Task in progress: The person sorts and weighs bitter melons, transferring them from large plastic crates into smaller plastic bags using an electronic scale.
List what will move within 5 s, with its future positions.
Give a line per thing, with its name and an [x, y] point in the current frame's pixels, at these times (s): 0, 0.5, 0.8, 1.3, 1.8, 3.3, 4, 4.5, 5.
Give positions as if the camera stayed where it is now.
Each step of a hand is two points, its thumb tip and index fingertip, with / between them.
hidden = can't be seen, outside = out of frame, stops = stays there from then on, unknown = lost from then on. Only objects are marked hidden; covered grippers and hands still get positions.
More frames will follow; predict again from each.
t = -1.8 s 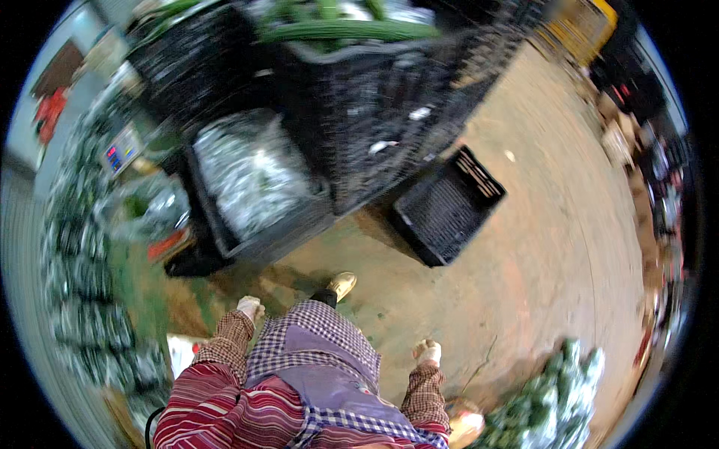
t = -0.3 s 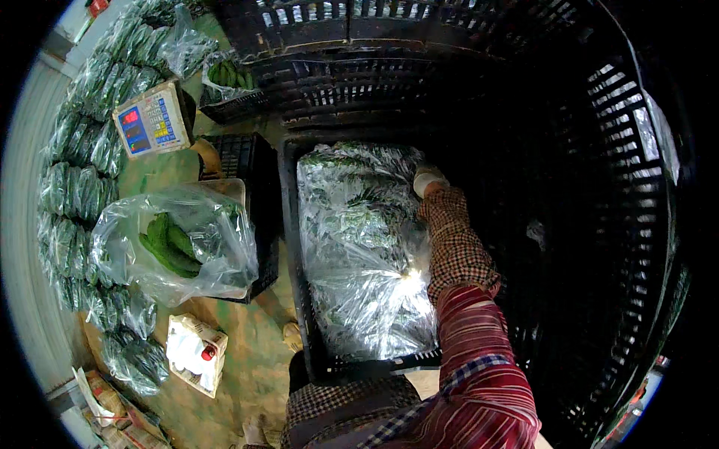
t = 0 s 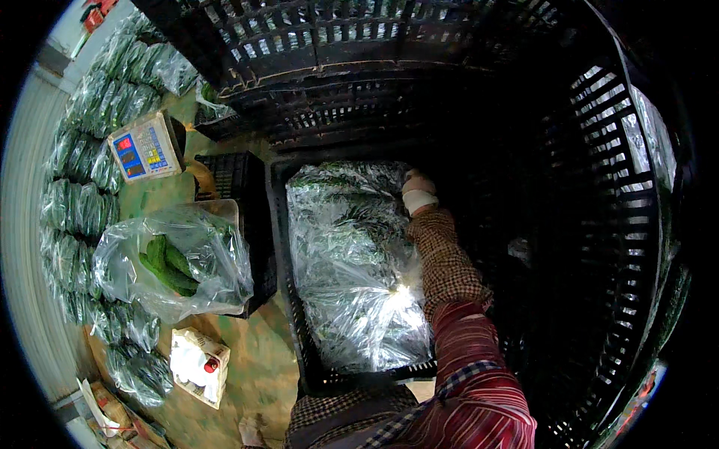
large clear plastic crate liner: [355, 264] [354, 264] [365, 289] [369, 317] [351, 302] [360, 303] [361, 308] [356, 314] [356, 314]
green gourd with broken end: hidden hidden hidden hidden hidden [370, 331] [402, 354] [396, 364] [366, 355]
left hand: [253, 413]/[259, 413] [253, 338]/[256, 330] [336, 266]/[369, 249] [340, 332]/[341, 319] [286, 295]/[285, 293] [312, 340]/[322, 328] [303, 362]/[314, 358] [319, 367]/[337, 348] [361, 358]/[371, 329]
right hand: [403, 187]/[408, 183] [393, 218]/[395, 212] [356, 320]/[354, 310] [438, 398]/[446, 384] [457, 383]/[471, 362] [381, 352]/[385, 340] [386, 357]/[417, 335] [383, 364]/[416, 344] [366, 385]/[393, 339]

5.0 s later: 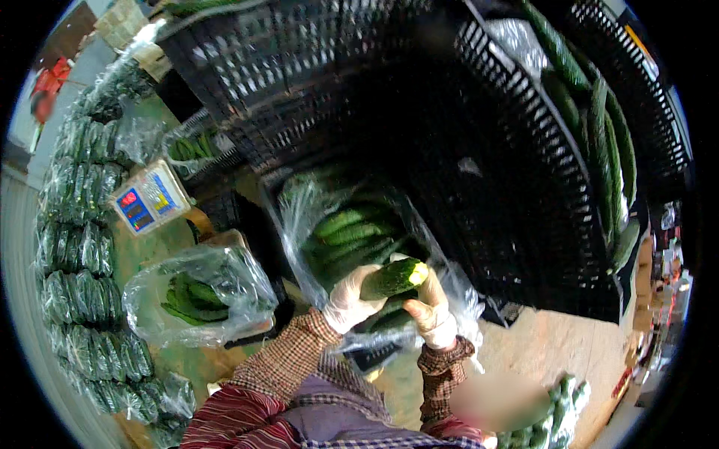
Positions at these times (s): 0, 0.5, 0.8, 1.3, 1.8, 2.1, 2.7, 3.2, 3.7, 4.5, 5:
large clear plastic crate liner: [359, 247] [359, 247] [359, 247] [352, 238] [335, 220] [340, 235] [344, 237] [333, 230] [351, 258] [337, 250] [347, 290]
green gourd with broken end: [391, 280] [335, 215] [370, 241] [340, 219] [340, 219] [340, 219] [340, 219] [340, 219] [340, 219] [380, 249] [262, 399]
left hand: [390, 298]/[387, 269] [335, 247]/[324, 233] [360, 261]/[344, 241] [313, 223]/[323, 194] [311, 187]/[305, 175] [329, 204]/[328, 196] [335, 202]/[325, 188] [251, 185]/[243, 170] [328, 337]/[336, 319] [374, 302]/[369, 264] [277, 419]/[269, 413]
right hand: [402, 302]/[406, 264] [393, 318]/[391, 306] [375, 310]/[379, 294] [391, 229]/[393, 214] [365, 184]/[355, 181] [363, 170]/[353, 158] [361, 174]/[356, 168] [403, 219]/[396, 213] [379, 369]/[375, 365] [416, 330]/[414, 329] [363, 355]/[358, 347]

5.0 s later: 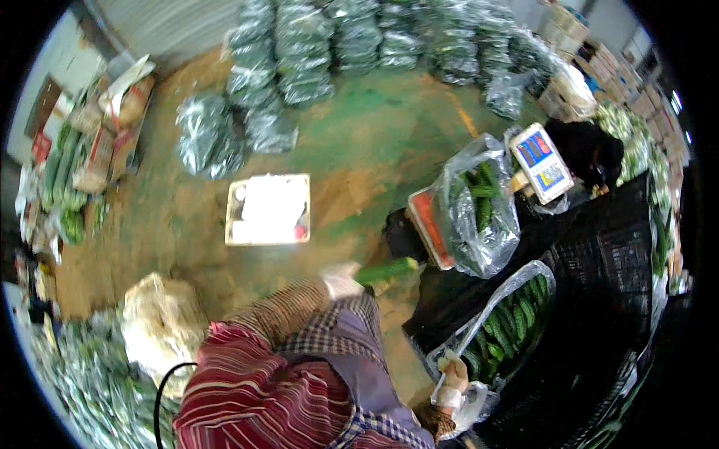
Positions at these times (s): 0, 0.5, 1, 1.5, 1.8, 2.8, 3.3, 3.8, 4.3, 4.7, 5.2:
green gourd with broken end: [384, 272] [237, 277] [216, 251] [232, 267] [232, 273] [236, 259] [251, 186] [405, 309] [465, 368] [484, 354] [518, 347]
red and black utility knife: hidden hidden hidden hidden hidden [287, 197] [291, 178] [420, 374] [474, 404] [467, 378] [536, 380]
stack of white plastic bags: [273, 209] [273, 209] [273, 209] [259, 215] [257, 231] [282, 201] stops
left hand: [363, 289]/[358, 276] [242, 301]/[238, 301] [221, 269]/[218, 272] [241, 271]/[236, 277] [242, 278]/[236, 283] [244, 261]/[241, 268] [247, 206]/[244, 197] [378, 315]/[396, 293] [451, 368]/[467, 355] [476, 347]/[490, 339] [491, 340]/[501, 333]
right hand: [450, 361]/[449, 355] [383, 289]/[381, 283] [285, 205]/[287, 200] [270, 213]/[266, 208] [266, 233]/[266, 228] [285, 198]/[288, 194] [305, 159]/[304, 163] [433, 367]/[444, 362] [469, 406]/[484, 401] [464, 373]/[460, 380] [535, 369]/[541, 360]

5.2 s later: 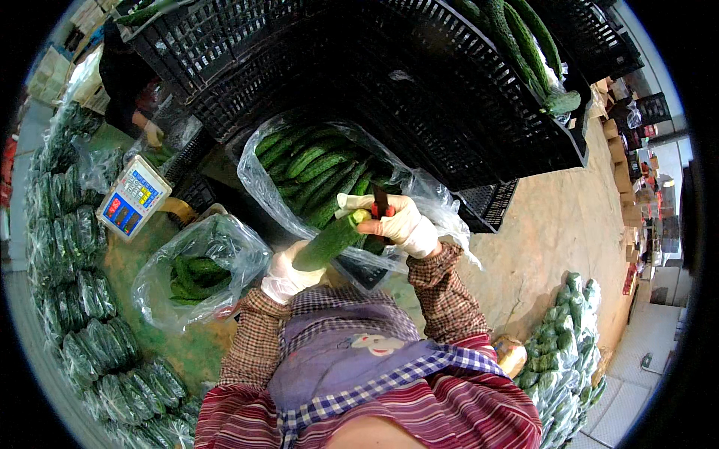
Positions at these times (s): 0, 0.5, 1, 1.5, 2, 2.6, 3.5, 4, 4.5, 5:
small clear plastic produce bag: [200, 273] [200, 273] [200, 273] [200, 273] [200, 273] [197, 275] [207, 274] [204, 269] [187, 280] [180, 281]
green gourd with broken end: [330, 241] [303, 223] [340, 235] [346, 241] [381, 185] [185, 292] hidden hidden hidden hidden
red and black utility knife: [381, 211] [586, 139] [592, 74] [565, 64] hidden hidden hidden hidden hidden hidden
long tapered green gourd: hidden hidden hidden hidden hidden hidden [354, 190] [309, 168] [199, 251] [182, 259]
left hand: [326, 267]/[317, 247] [323, 255]/[313, 238] [355, 268]/[342, 253] [366, 269]/[356, 254] [378, 257]/[354, 214] [144, 307]/[145, 308] [127, 314]/[136, 313] [142, 307]/[137, 288] [129, 323]/[125, 297] [127, 322]/[128, 296]
right hand: [360, 228]/[348, 201] [562, 136]/[583, 109] [580, 88]/[591, 70] [574, 80]/[574, 59] [377, 230]/[364, 195] [201, 295]/[187, 278] [335, 206]/[348, 205] [291, 204]/[285, 191] [214, 248]/[195, 238] [194, 250]/[180, 234]

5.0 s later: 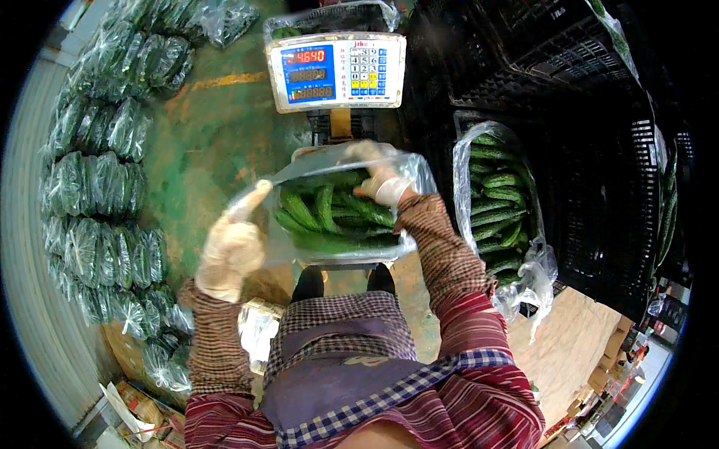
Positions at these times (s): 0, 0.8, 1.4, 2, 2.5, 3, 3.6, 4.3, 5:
small clear plastic produce bag: [337, 208] [350, 208] [367, 214] [377, 205] [370, 208] [349, 205] [337, 215] [337, 207] [351, 198]
pair of green gourds: hidden hidden [513, 218] [493, 217] [538, 228] [358, 182] [326, 226] [325, 212] [340, 211]
left hand: [248, 228]/[261, 185] [218, 227]/[240, 209] [255, 228]/[260, 207] [269, 222]/[272, 205] [261, 223]/[264, 201] [256, 234]/[267, 190] [247, 231]/[254, 194] [246, 232]/[259, 192] [285, 223]/[286, 208]
right hand: [362, 182]/[356, 153] [475, 196]/[472, 185] [488, 215]/[492, 210] [479, 205]/[481, 225] [547, 245]/[540, 211] [346, 227]/[346, 157] [396, 215]/[397, 185] [351, 182]/[347, 159] [392, 195]/[402, 203]

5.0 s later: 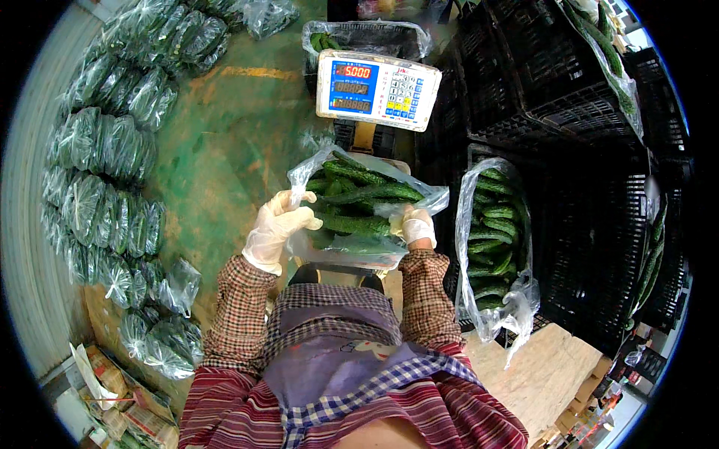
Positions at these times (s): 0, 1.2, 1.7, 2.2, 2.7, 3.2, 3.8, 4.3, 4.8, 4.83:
small clear plastic produce bag: [362, 204] [373, 213] [374, 214] [358, 208] [358, 201] [392, 212] [398, 214] [387, 216] [365, 213] [363, 213]
curved green gourd: hidden [502, 265] [520, 269] [350, 201] [350, 201] [399, 223] [401, 248] [391, 242] [380, 246] [380, 246]
left hand: [309, 211]/[311, 200] [267, 196]/[272, 204] [267, 190]/[275, 181] [278, 208]/[286, 186] [268, 201]/[257, 180] [368, 219]/[377, 195] [361, 264]/[391, 237] [355, 248]/[384, 213] [240, 212]/[220, 182] [243, 214]/[230, 192]
right hand: [398, 208]/[406, 217] [485, 260]/[494, 272] [525, 318]/[512, 299] [427, 235]/[427, 216] [447, 226]/[441, 221] [500, 255]/[461, 233] [495, 246]/[458, 225] [466, 257]/[440, 230] [444, 267]/[428, 244] [447, 264]/[429, 245]

